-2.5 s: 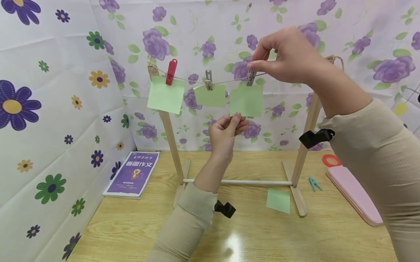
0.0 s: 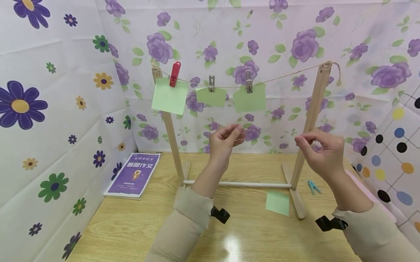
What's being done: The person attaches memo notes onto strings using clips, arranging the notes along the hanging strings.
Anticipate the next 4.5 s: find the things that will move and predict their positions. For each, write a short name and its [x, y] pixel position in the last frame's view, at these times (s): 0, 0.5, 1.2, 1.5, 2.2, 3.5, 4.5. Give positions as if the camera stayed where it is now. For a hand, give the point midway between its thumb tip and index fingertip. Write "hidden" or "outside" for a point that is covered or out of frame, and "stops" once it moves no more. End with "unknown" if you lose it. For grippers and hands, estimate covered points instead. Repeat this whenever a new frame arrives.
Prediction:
green memo note: [278, 203] [278, 203] [278, 203] [278, 202] [267, 219] [257, 209] [254, 180]
blue plastic clothespin: [314, 187] [314, 187] [314, 187] [313, 188] [314, 191] [313, 194] [321, 172]
left hand: [238, 127] [243, 163] [252, 189] [265, 203] [261, 212] [250, 207] [249, 181]
right hand: [293, 139] [302, 161] [305, 178] [300, 187] [306, 191] [313, 194] [324, 171]

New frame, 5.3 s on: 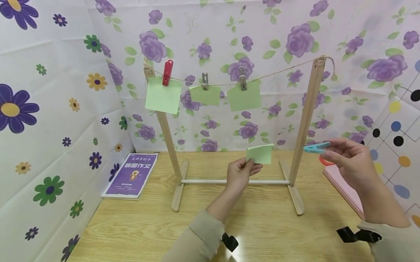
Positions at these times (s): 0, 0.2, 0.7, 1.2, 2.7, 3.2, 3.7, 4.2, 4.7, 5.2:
green memo note: [260, 154] [263, 153] [271, 141] [278, 128] [286, 100] [288, 94] [288, 93] [288, 91] [289, 90] [292, 90]
blue plastic clothespin: [317, 148] [315, 141] [312, 125] [315, 99] [294, 62] [294, 65] [293, 67] [291, 69] [290, 67] [287, 68]
left hand: [253, 159] [256, 157] [262, 150] [267, 141] [274, 117] [276, 111] stops
right hand: [320, 148] [318, 141] [315, 125] [319, 98] [296, 54] [295, 56] [293, 60] [292, 63] [288, 64] [292, 53]

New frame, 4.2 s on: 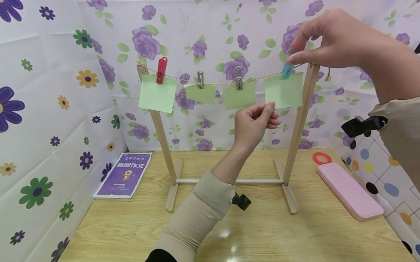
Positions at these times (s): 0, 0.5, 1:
right hand: [288, 62] [285, 63] [288, 53]

